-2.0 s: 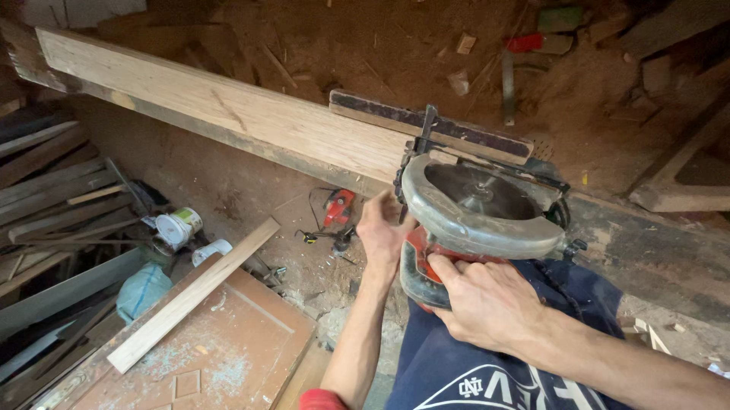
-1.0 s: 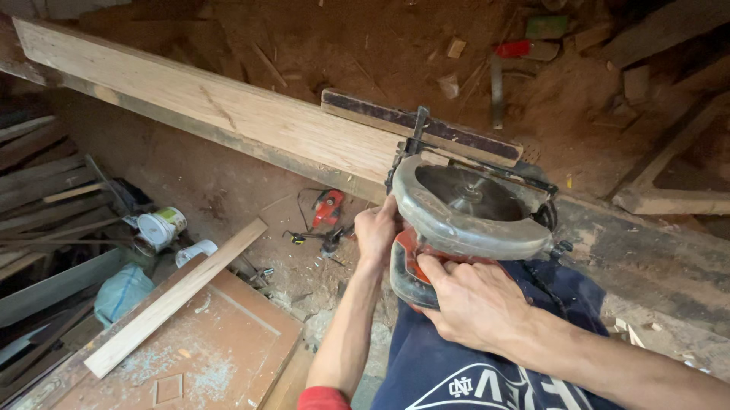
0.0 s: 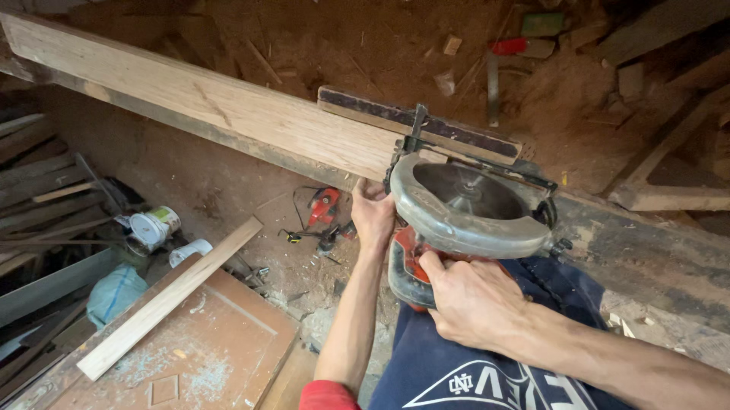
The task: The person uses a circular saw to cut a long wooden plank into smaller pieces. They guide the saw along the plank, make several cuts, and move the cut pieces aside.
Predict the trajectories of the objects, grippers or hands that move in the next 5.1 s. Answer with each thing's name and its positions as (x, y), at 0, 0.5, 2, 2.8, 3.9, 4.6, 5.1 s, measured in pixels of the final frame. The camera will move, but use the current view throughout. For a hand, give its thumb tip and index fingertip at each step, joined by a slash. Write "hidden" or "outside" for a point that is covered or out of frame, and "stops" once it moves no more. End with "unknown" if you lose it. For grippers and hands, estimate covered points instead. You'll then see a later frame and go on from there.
red and silver circular saw: (463, 216) (461, 213) (523, 223) (505, 222) (478, 213) (489, 203) (464, 202)
left hand: (399, 185)/(363, 175) (396, 182)/(368, 177) (458, 185)/(465, 207) (444, 187)/(425, 204) (410, 187)/(391, 181) (421, 181)/(393, 175) (395, 170)/(386, 166)
right hand: (436, 305)/(434, 261) (441, 300)/(428, 258) (479, 311)/(486, 259) (479, 313)/(463, 253) (464, 306)/(453, 270) (479, 293)/(456, 258) (455, 300)/(465, 263)

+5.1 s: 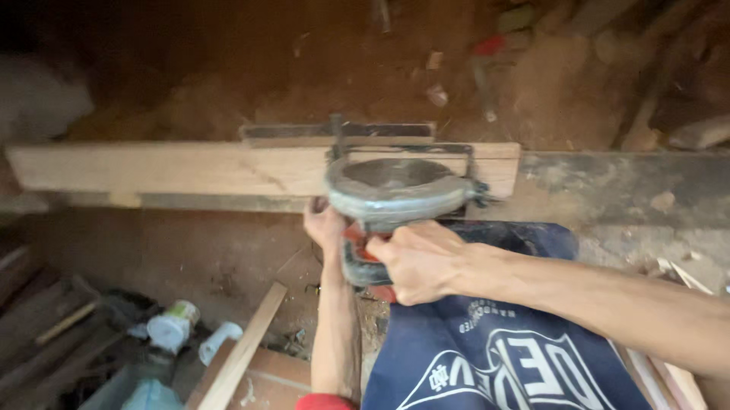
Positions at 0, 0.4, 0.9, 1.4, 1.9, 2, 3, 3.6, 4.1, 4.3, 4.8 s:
red and silver circular saw: (390, 205) (379, 199) (383, 196) (377, 198) (370, 192) (369, 185) (329, 188) (299, 200) (309, 190) (303, 198) (302, 202)
left hand: (335, 195)/(327, 194) (337, 191)/(326, 186) (333, 190)/(321, 186) (332, 192)/(326, 198) (335, 185)/(329, 196) (334, 176)/(330, 190) (310, 188)/(314, 202) (276, 206)/(283, 209) (282, 190)/(283, 199) (279, 191)/(279, 201) (277, 197)/(279, 207)
right hand: (379, 294)/(385, 259) (388, 286)/(382, 251) (389, 276)/(377, 251) (380, 278)/(366, 252) (340, 274)/(342, 234) (334, 262)/(324, 218) (285, 251)/(286, 222) (252, 271)/(255, 252) (267, 268)/(244, 230) (258, 267)/(255, 234) (261, 272)/(255, 238)

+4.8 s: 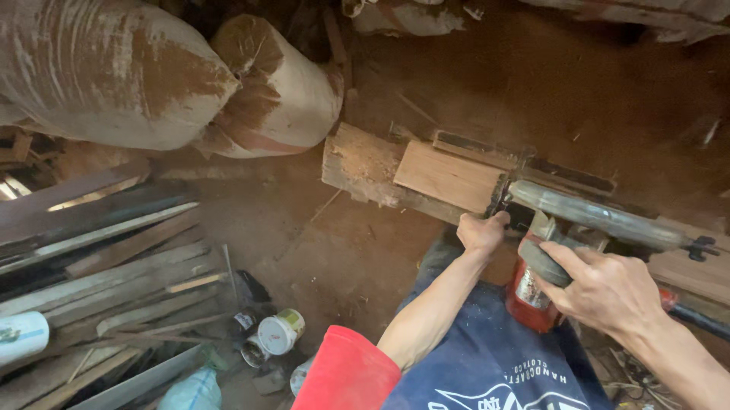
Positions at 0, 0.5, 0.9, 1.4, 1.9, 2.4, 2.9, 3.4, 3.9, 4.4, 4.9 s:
red and silver circular saw: (570, 230) (571, 232) (568, 231) (536, 236) (530, 232) (551, 231) outside outside outside outside outside
left hand: (504, 215)/(489, 225) (503, 213)/(476, 217) (497, 216)/(461, 222) (480, 231)/(465, 223) (475, 224)/(450, 222) (465, 215)/(434, 210) (608, 205)/(595, 207) outside outside/(716, 240) (711, 209)/(672, 224) (693, 205)/(655, 218)
right hand: (532, 278)/(544, 243) (531, 275)/(536, 235) (539, 278)/(543, 243) (520, 283)/(528, 269) (516, 279)/(522, 266) (595, 301)/(585, 272) outside outside outside outside outside

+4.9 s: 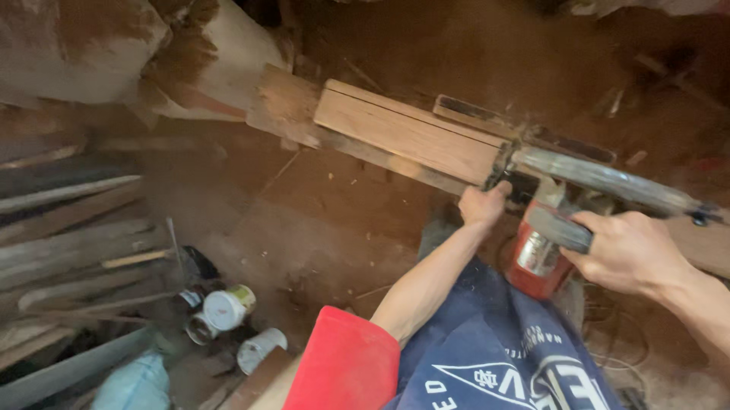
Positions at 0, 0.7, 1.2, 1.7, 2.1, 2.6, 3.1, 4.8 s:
red and silver circular saw: (576, 199) (521, 216) (617, 302) hidden outside outside outside outside
long tan wooden plank: (468, 154) (468, 154) (468, 154) (495, 172) (523, 68) outside outside hidden
left hand: (508, 184)/(486, 196) (381, 175)/(378, 171) (390, 247)/(372, 242) (581, 226)/(617, 164) (570, 104)/(630, 27) outside outside (584, 380)/(566, 367)
right hand: (565, 250)/(573, 222) (452, 261)/(444, 240) (547, 325)/(533, 294) outside outside outside outside outside

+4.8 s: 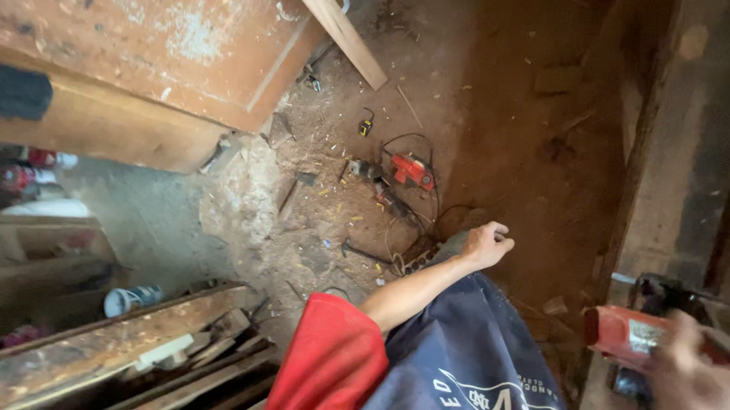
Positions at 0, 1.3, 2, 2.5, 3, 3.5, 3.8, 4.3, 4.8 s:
red and silver circular saw: (662, 330) hidden hidden hidden hidden outside outside (551, 12) outside
long pale wooden plank: (342, 34) (342, 34) outside outside outside outside outside outside outside
left hand: (514, 239)/(506, 227) (319, 143)/(326, 151) (316, 12)/(359, 7) outside outside outside/(547, 5) (575, 27)/(562, 14) (528, 65)/(489, 43) (494, 88)/(481, 70)
right hand: (653, 297)/(702, 289) outside outside (531, 122)/(540, 142) (545, 102)/(538, 127) (546, 88)/(556, 110) (555, 122)/(574, 128) (540, 229)/(573, 240) (529, 169)/(543, 173)

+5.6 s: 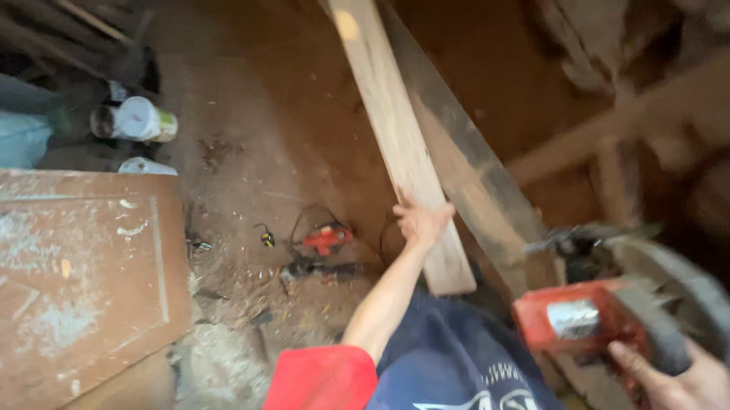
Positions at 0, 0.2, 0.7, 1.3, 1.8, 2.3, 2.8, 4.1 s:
red and silver circular saw: (627, 307) (684, 268) outside outside outside outside outside (724, 268)
long pale wooden plank: (397, 131) (432, 101) (463, 98) (501, 114) (510, 96) (511, 107) stops
left hand: (452, 206)/(393, 184) (475, 178)/(416, 158) (515, 152)/(455, 150) (483, 196)/(525, 144) (486, 189)/(533, 134) (557, 258)/(520, 256) (556, 255)/(519, 235) (540, 228)/(523, 206)
right hand: (614, 347)/(621, 338) (643, 362)/(628, 368) (598, 341)/(617, 338) (583, 356)/(599, 327) (588, 354)/(591, 327) (585, 346)/(583, 320) (589, 348)/(588, 323) (593, 306)/(595, 284)

